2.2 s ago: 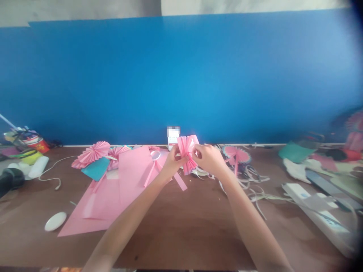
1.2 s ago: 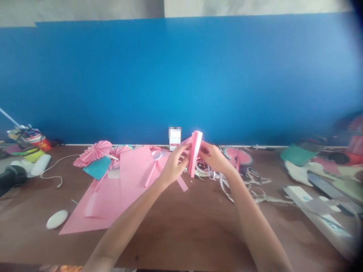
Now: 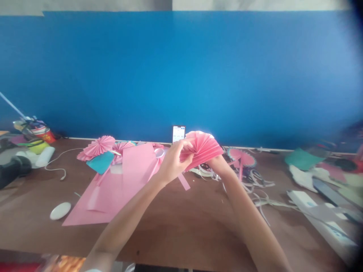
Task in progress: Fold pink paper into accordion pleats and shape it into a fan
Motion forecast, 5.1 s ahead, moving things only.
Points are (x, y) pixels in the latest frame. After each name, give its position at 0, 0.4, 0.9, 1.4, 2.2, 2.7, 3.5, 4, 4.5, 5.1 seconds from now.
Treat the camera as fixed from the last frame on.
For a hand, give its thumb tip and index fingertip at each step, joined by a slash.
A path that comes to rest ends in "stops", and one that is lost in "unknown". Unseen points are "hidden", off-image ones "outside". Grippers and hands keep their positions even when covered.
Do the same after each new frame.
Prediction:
pink pleated paper fan: (201, 150) (201, 150) (197, 150) (195, 153) (199, 155) (199, 155) (194, 162) stops
left hand: (192, 154)/(194, 149) (191, 154)/(195, 151) (190, 152)/(192, 154) (190, 152)/(188, 144) (194, 152)/(180, 141) (194, 152)/(190, 149) (193, 158)/(195, 147) (192, 156)/(190, 145) (190, 155)/(187, 145) (193, 155)/(189, 162)
right hand: (198, 153)/(197, 152) (197, 153)/(195, 151) (201, 156)/(193, 155) (201, 158)/(193, 157) (198, 154)/(195, 151) (213, 141)/(191, 146) (197, 161)/(198, 155) (199, 159)/(200, 159) (199, 158)/(197, 154) (193, 166)/(198, 168)

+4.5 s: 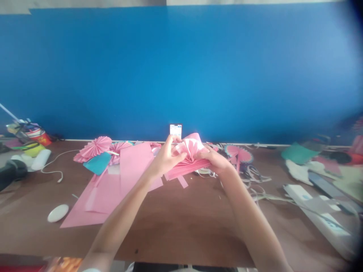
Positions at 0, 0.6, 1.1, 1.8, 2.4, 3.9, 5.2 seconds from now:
pink pleated paper fan: (187, 159) (188, 162) (187, 168) (188, 166) (190, 166) (182, 136) (189, 147)
left hand: (185, 153)/(182, 143) (188, 154)/(185, 160) (187, 151)/(185, 161) (186, 150)/(184, 160) (186, 150)/(186, 161) (181, 142)/(186, 140) (181, 146)/(176, 139)
right hand: (194, 156)/(193, 152) (189, 164)/(194, 166) (189, 160)/(203, 160) (190, 158)/(205, 161) (193, 158)/(209, 159) (187, 154)/(181, 146) (201, 142)/(199, 140)

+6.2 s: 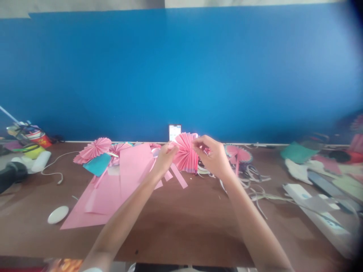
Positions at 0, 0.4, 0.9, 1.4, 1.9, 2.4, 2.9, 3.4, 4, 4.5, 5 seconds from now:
left hand: (177, 147)/(177, 148) (178, 146)/(176, 143) (178, 146)/(177, 144) (180, 146)/(181, 150) (181, 147)/(181, 149) (183, 146)/(184, 150) (182, 146)/(183, 151) (178, 148)/(177, 140) (188, 150)/(189, 153) (186, 149)/(186, 155) (187, 150)/(186, 156)
right hand: (197, 147)/(193, 147) (196, 147)/(191, 149) (195, 147)/(191, 149) (197, 147)/(192, 147) (197, 146)/(194, 147) (197, 146)/(194, 146) (198, 145)/(195, 146) (201, 141)/(201, 142) (193, 145)/(193, 145) (190, 150)/(188, 155) (190, 151)/(191, 156)

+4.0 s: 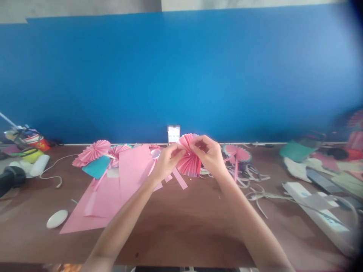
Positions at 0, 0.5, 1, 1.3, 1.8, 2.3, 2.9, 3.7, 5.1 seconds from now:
pink pleated paper fan: (189, 155) (189, 155) (188, 156) (188, 156) (186, 149) (190, 150) (186, 152) (188, 147) (187, 147)
left hand: (187, 151)/(188, 154) (185, 150)/(185, 156) (186, 151)/(185, 157) (184, 151)/(183, 159) (187, 151)/(185, 151) (184, 151)/(184, 156) (177, 146)/(179, 152) (179, 151)/(183, 149) (181, 151)/(185, 148)
right hand: (192, 146)/(192, 146) (189, 151)/(187, 156) (189, 152)/(190, 157) (188, 151)/(193, 159) (188, 149)/(192, 157) (187, 151)/(196, 159) (193, 149)/(196, 156) stops

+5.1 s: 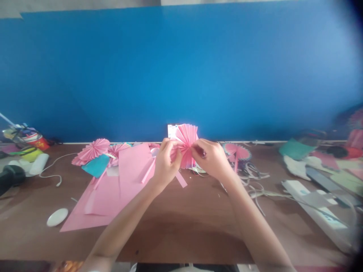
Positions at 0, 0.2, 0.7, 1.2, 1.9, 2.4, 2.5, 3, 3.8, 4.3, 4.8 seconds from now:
pink pleated paper fan: (186, 146) (186, 146) (187, 147) (188, 146) (189, 146) (189, 146) (189, 146) (190, 146) (194, 138) (196, 142) (199, 147)
left hand: (181, 149)/(185, 147) (182, 149)/(185, 147) (180, 148)/(184, 147) (182, 150)/(185, 147) (183, 151)/(187, 148) (182, 152)/(187, 149) (182, 152)/(187, 148) (183, 153)/(187, 148) (188, 161)/(195, 160) (194, 166)/(197, 153) (181, 150)/(182, 148)

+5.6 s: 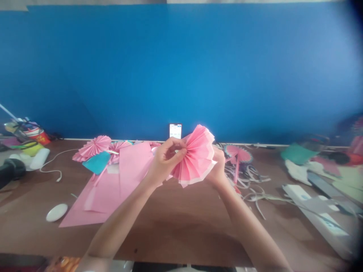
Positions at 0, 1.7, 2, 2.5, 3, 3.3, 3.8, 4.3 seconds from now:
pink pleated paper fan: (195, 156) (183, 146) (172, 140) (170, 139) (180, 153) (188, 179) stops
left hand: (187, 151)/(186, 150) (182, 148)/(182, 142) (173, 141)/(172, 140) (170, 139)/(167, 135) (180, 156)/(177, 142) (191, 165)/(191, 156) (192, 151)/(192, 154) (184, 145)/(185, 148)
right hand: (196, 155)/(203, 163) (195, 146)/(191, 147) (200, 137)/(187, 145) (198, 144)/(198, 155) (222, 132)/(219, 140) (205, 144)/(204, 151) (195, 149)/(194, 157) (184, 150)/(183, 154)

